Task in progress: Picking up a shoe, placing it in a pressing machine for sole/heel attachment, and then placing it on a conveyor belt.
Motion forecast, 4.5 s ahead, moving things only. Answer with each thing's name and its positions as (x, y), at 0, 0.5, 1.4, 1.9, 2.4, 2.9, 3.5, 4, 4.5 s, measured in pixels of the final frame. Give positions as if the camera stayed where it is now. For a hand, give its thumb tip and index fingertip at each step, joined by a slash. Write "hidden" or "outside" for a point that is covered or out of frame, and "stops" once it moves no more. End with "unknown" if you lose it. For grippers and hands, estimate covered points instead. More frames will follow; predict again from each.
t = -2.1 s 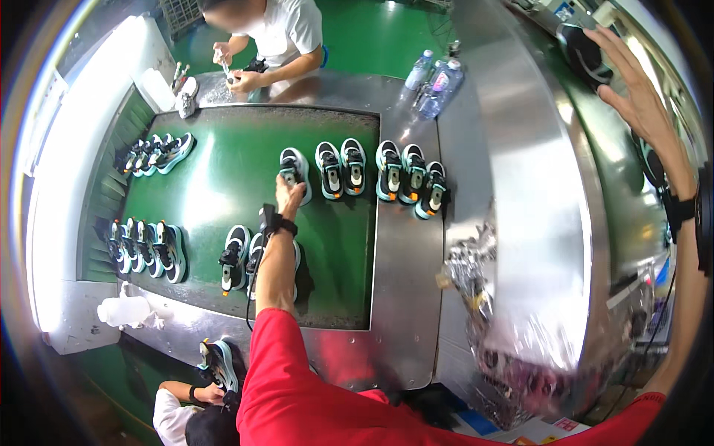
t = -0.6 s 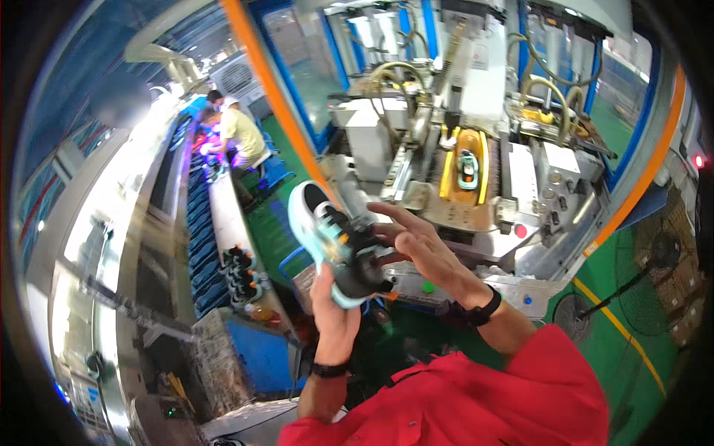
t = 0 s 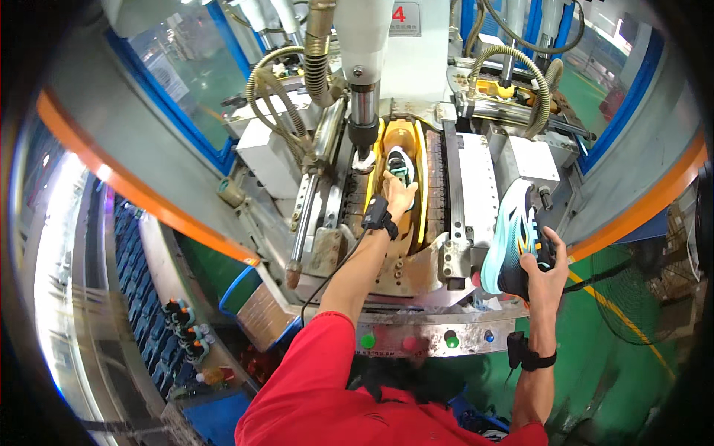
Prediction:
black and turquoise sneaker: (520, 242) (412, 173) (401, 188) hidden hidden hidden hidden hidden hidden
black and turquoise sneaker: (399, 172) (352, 244) outside outside outside outside hidden hidden hidden
black and turquoise sneaker: hidden hidden hidden hidden hidden hidden hidden (315, 413) (550, 260)
left hand: (413, 184)/(386, 174) (351, 268)/(346, 257) outside outside outside outside outside (318, 420)/(305, 393) (470, 205)/(443, 195)
right hand: (528, 254)/(543, 229) (422, 162)/(438, 152) (362, 315)/(354, 309) (154, 412)/(145, 415) unknown

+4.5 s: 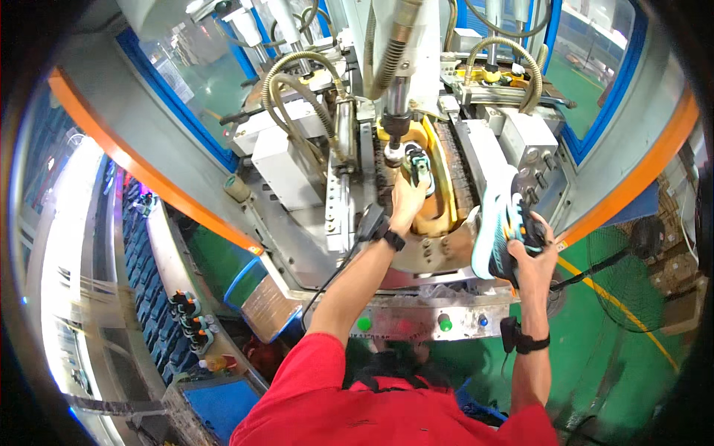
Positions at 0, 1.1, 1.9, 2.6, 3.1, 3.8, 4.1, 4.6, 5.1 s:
black and turquoise sneaker: (505, 226) (364, 167) hidden hidden hidden hidden hidden hidden hidden
black and turquoise sneaker: (417, 168) (203, 361) outside outside outside hidden hidden hidden hidden
black and turquoise sneaker: hidden hidden hidden hidden (102, 398) (109, 433) hidden (235, 403) (539, 246)
black and turquoise sneaker: hidden hidden hidden hidden hidden hidden hidden (366, 375) (422, 158)
left hand: (426, 180)/(401, 173) (249, 392)/(245, 381) outside outside outside outside outside (234, 416)/(231, 390) (427, 177)/(394, 167)
right hand: (513, 243)/(528, 216) (366, 183)/(374, 167) (231, 345)/(226, 341) unknown

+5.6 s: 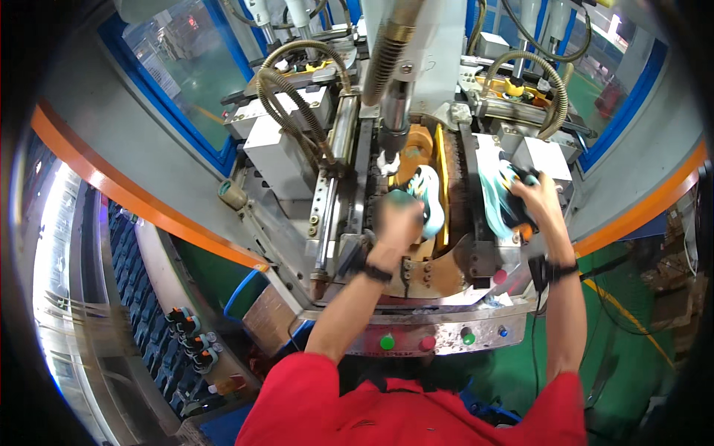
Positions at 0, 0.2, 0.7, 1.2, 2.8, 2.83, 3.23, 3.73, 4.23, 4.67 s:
black and turquoise sneaker: (509, 201) (431, 184) (395, 183) (403, 196) hidden hidden hidden hidden hidden hidden
black and turquoise sneaker: (418, 204) (375, 274) (281, 407) outside outside outside stops
black and turquoise sneaker: hidden hidden hidden hidden hidden hidden outside (471, 327) (576, 269) (515, 187)
black and turquoise sneaker: hidden hidden hidden hidden hidden hidden hidden (551, 243) (464, 181) (454, 233)
left hand: (420, 204)/(416, 202) (373, 302)/(368, 283) (304, 428)/(287, 421) outside outside outside outside (447, 341)/(430, 312) (467, 194)/(442, 183) (439, 241)/(434, 233)
right hand: (516, 187)/(529, 179) (430, 170)/(445, 162) (393, 215)/(386, 196) (366, 315)/(359, 314) unknown

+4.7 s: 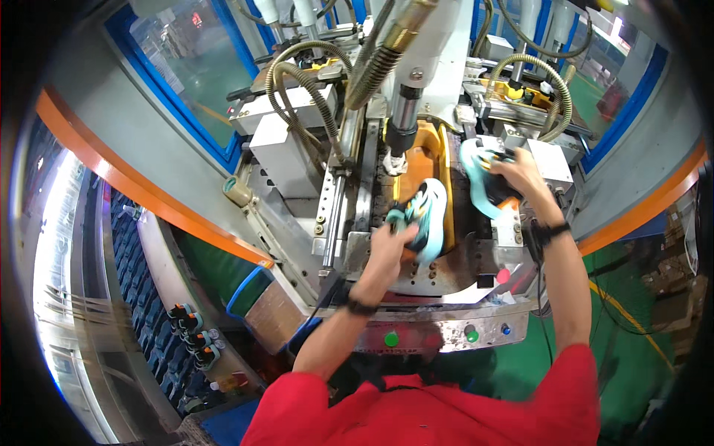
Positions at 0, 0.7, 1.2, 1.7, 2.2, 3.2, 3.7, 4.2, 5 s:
black and turquoise sneaker: (489, 175) (411, 185) (411, 185) (411, 185) (411, 185) hidden hidden hidden hidden
black and turquoise sneaker: (422, 220) (274, 410) outside outside outside outside outside stops
left hand: (413, 229)/(409, 223) (298, 422)/(288, 415) outside outside outside outside outside outside outside
right hand: (495, 170)/(507, 162) (393, 223)/(389, 203) (367, 300)/(366, 298) (352, 314)/(356, 309) (381, 298)/(387, 295) (132, 433)/(126, 433) unknown

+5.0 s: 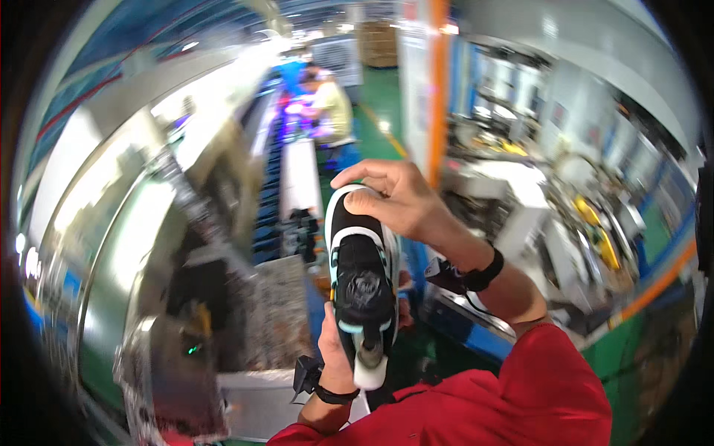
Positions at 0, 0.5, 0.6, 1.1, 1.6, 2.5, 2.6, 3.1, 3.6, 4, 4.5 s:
black and turquoise sneaker: hidden (591, 231) (591, 231) (558, 222) (535, 220) (414, 389) (370, 423) outside (198, 443) hidden hidden
black and turquoise sneaker: (364, 279) (584, 264) (597, 271) (624, 285) (559, 228) (561, 226) hidden hidden hidden hidden hidden
black and turquoise sneaker: hidden hidden hidden hidden hidden hidden hidden (107, 244) (106, 247) (78, 302) (385, 349)
left hand: (324, 305)/(375, 269) (565, 262)/(556, 252) (568, 254)/(557, 249) (551, 237)/(542, 225) (510, 251)/(504, 246) (408, 393)/(405, 392) (367, 424)/(368, 422) outside outside (302, 429)/(312, 427) (336, 359)/(401, 334)
right hand: (354, 204)/(343, 188) (585, 276)/(592, 264) (598, 283)/(605, 273) (628, 289)/(636, 284) (562, 220)/(569, 220) (485, 292)/(485, 291) (463, 265)/(462, 263) (163, 190)/(154, 181) (117, 224)/(125, 212) (109, 261)/(84, 241) (425, 294)/(405, 275)

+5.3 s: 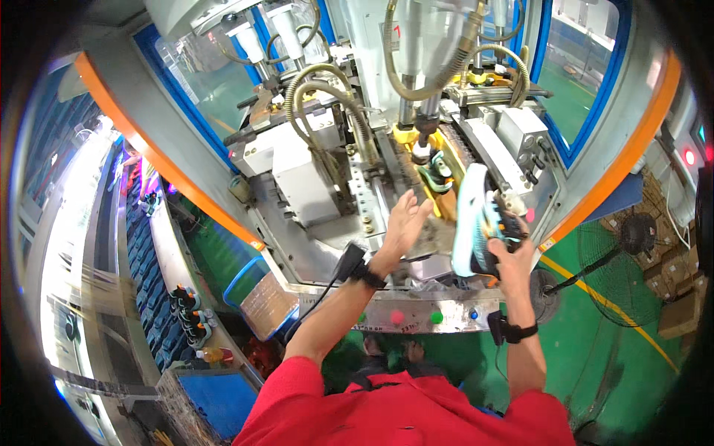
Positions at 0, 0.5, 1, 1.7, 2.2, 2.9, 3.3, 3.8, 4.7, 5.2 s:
black and turquoise sneaker: (436, 171) (390, 166) (275, 277) (280, 399) outside outside outside outside hidden hidden
black and turquoise sneaker: hidden hidden hidden hidden hidden hidden hidden hidden (443, 164) (412, 148)
black and turquoise sneaker: (486, 223) (512, 206) (395, 172) (379, 171) hidden hidden hidden hidden hidden hidden
black and turquoise sneaker: hidden hidden hidden hidden hidden hidden hidden hidden (479, 233) (556, 211)
left hand: (428, 203)/(411, 193) (401, 181)/(385, 174) (275, 313)/(279, 295) (293, 408)/(295, 401) outside outside outside outside (430, 221)/(416, 208) (422, 168)/(405, 158)
right hand: (493, 241)/(508, 217) (522, 212)/(539, 192) (392, 156)/(406, 145) (347, 304)/(342, 300) (188, 327)/(181, 324) unknown

